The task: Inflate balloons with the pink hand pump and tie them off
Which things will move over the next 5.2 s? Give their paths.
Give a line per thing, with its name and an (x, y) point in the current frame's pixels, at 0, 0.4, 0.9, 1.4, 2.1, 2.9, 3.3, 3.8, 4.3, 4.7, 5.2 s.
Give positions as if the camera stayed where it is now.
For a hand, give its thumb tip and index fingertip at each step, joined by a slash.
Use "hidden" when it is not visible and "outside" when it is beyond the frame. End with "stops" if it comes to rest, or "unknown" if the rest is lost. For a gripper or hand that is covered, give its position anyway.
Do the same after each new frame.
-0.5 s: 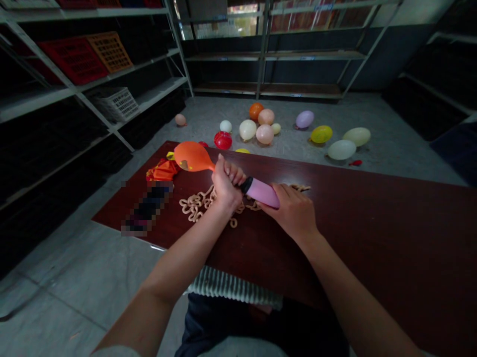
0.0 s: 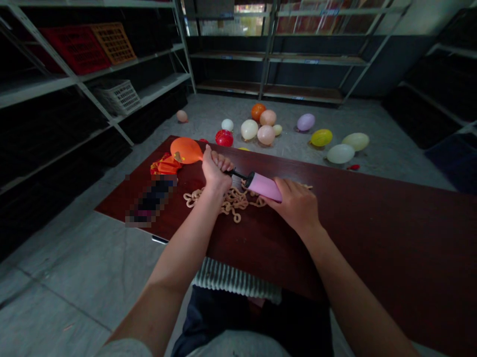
orange balloon: (186, 151) (170, 150) (195, 151) (190, 153) (166, 151) (236, 123) (212, 110) (139, 101) (160, 94) (182, 102) (160, 100)
pink hand pump: (260, 184) (276, 181) (269, 187) (258, 186) (278, 184) (296, 176) (288, 155) (304, 121) (310, 116) (286, 126) (292, 129)
left hand: (209, 145)/(215, 163) (193, 139)/(200, 159) (215, 143)/(224, 168) (212, 143)/(226, 164) (187, 139)/(198, 160) (258, 123)/(267, 149) (237, 104)/(248, 128) (173, 84)/(186, 110) (196, 76)/(212, 109) (208, 79)/(230, 112) (191, 82)/(202, 108)
right hand: (263, 195)/(275, 181) (279, 191)/(292, 178) (270, 197)/(282, 187) (259, 197)/(271, 185) (282, 194)/(294, 182) (287, 186)/(299, 176) (302, 169)/(303, 153) (330, 127)/(332, 115) (343, 123)/(345, 112) (313, 132)/(313, 124) (308, 144)/(319, 138)

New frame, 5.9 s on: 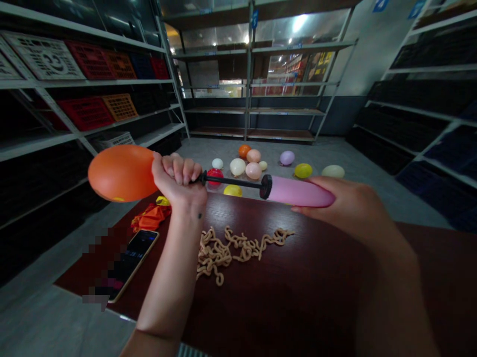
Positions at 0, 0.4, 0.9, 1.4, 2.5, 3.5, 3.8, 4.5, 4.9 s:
orange balloon: (123, 174) (151, 171) (162, 173) (134, 166) (158, 163) (61, 167) (131, 168) (148, 163) (104, 166)
pink hand pump: (282, 190) (260, 193) (256, 198) (263, 195) (252, 196) (281, 195) (273, 195) (254, 199) (266, 197)
left hand: (157, 151)/(169, 177) (184, 151)/(201, 183) (191, 155)/(211, 183) (173, 149)/(185, 177) (193, 150)/(208, 180) (137, 147)/(157, 180) (173, 150)/(189, 180) (185, 150)/(195, 175) (151, 146)/(161, 173)
right hand: (293, 204)/(300, 186) (268, 208)/(282, 191) (261, 210)/(269, 193) (270, 203)/(271, 190) (259, 204)/(264, 196) (281, 200)/(286, 187) (276, 201)/(280, 188) (254, 210)/(260, 195) (265, 209)/(272, 188)

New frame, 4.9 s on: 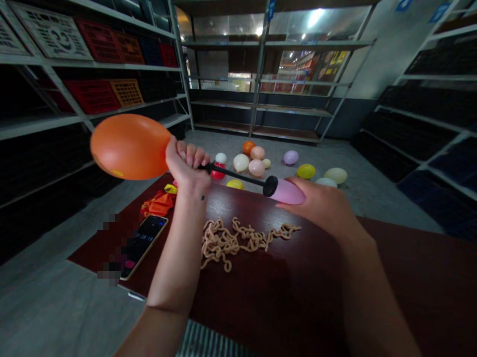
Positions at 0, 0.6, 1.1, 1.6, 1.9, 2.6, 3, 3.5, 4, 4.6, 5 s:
orange balloon: (130, 147) (153, 152) (200, 155) (134, 146) (107, 142) (106, 149) (149, 142) (183, 154) (132, 148) (164, 142) (183, 146)
pink hand pump: (282, 190) (302, 189) (272, 192) (271, 192) (284, 191) (306, 190) (287, 195) (269, 193) (287, 190) (281, 195) (268, 191)
left hand: (174, 132)/(182, 159) (191, 136)/(207, 167) (224, 143)/(233, 172) (178, 129)/(189, 160) (161, 128)/(179, 162) (175, 135)/(195, 171) (214, 142)/(228, 178) (217, 145)/(225, 170) (186, 137)/(191, 161) (221, 144)/(231, 177) (222, 141)/(228, 169)
right hand: (278, 203)/(285, 183) (294, 197)/(306, 186) (272, 200)/(282, 192) (268, 202)/(277, 186) (277, 200)/(287, 183) (292, 196)/(305, 188) (276, 201)/(288, 192) (265, 201)/(278, 195) (281, 200)/(292, 185) (270, 203)/(284, 193) (264, 202)/(276, 189)

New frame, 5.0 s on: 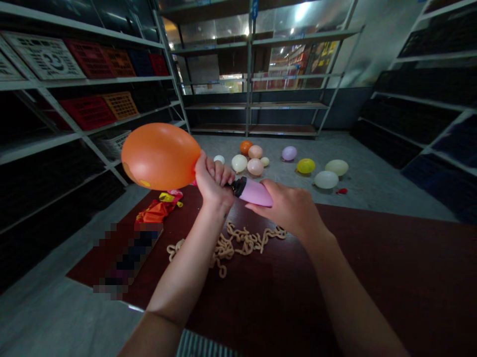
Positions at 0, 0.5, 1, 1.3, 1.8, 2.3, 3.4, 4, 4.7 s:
orange balloon: (161, 157) (87, 158) (74, 175) (132, 148) (146, 165) (113, 170) (153, 161) (98, 151) (101, 173)
pink hand pump: (253, 192) (264, 191) (278, 189) (263, 195) (259, 195) (261, 192) (266, 196) (263, 194) (278, 193)
left hand: (201, 147)/(209, 175) (153, 142)/(162, 171) (150, 144)/(167, 175) (200, 150)/(212, 183) (203, 151)/(215, 180) (167, 142)/(178, 171) (210, 150)/(220, 182) (160, 140)/(167, 170) (170, 143)/(185, 179)
right hand: (251, 204)/(263, 190) (261, 203)/(271, 184) (271, 200)/(282, 182) (257, 206)/(271, 192) (255, 200)/(261, 193) (260, 197)/(268, 186) (261, 200)/(265, 189) (261, 199)/(266, 185) (270, 200)/(277, 185)

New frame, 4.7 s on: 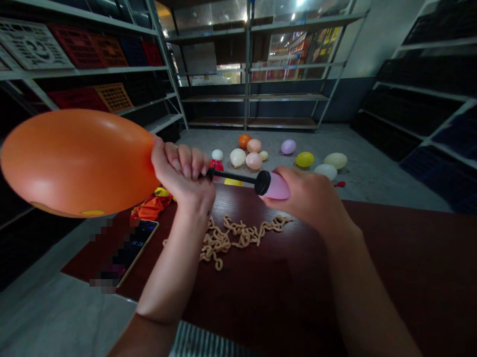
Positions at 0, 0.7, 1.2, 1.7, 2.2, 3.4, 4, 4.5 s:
orange balloon: (80, 164) (121, 133) (46, 156) (51, 166) (149, 151) (92, 159) (147, 152) (99, 154)
pink hand pump: (275, 185) (254, 187) (258, 186) (265, 186) (257, 189) (274, 184) (263, 190) (261, 189)
left hand: (158, 132)/(176, 171) (185, 130)/(192, 166) (121, 128)/(137, 162) (129, 132)/(148, 165) (202, 139)/(212, 171) (156, 138)/(167, 164) (206, 144)/(217, 175) (171, 130)/(179, 165)
right hand: (267, 193)/(274, 178) (246, 194)/(254, 178) (254, 195)/(261, 173) (254, 195)/(267, 177) (248, 196)/(259, 182) (268, 193)/(279, 176) (254, 197)/(264, 185) (251, 200)/(259, 179)

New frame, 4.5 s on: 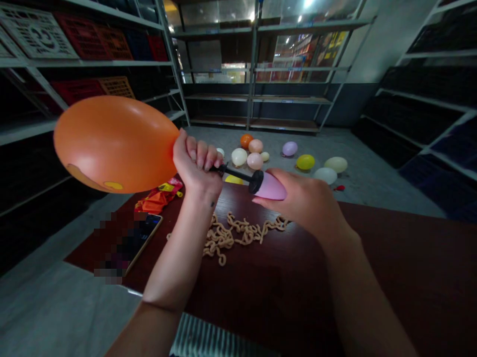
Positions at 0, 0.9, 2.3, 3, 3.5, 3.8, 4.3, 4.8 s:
orange balloon: (116, 144) (93, 156) (73, 148) (116, 152) (133, 128) (123, 140) (75, 150) (116, 159)
pink hand pump: (269, 186) (280, 185) (277, 184) (279, 186) (267, 184) (266, 185) (270, 182) (282, 183)
left hand: (185, 125)/(191, 160) (167, 124)/(182, 160) (151, 125)/(166, 152) (190, 134)/(205, 165) (213, 133)/(222, 166) (185, 123)/(195, 157) (157, 122)/(168, 155) (201, 133)/(217, 166)
right hand: (258, 197)/(266, 177) (268, 194)/(279, 172) (269, 194)/(278, 171) (266, 194)/(280, 178) (258, 195)/(270, 177) (259, 195)/(269, 178) (267, 190)/(273, 174) (276, 189)/(281, 178)

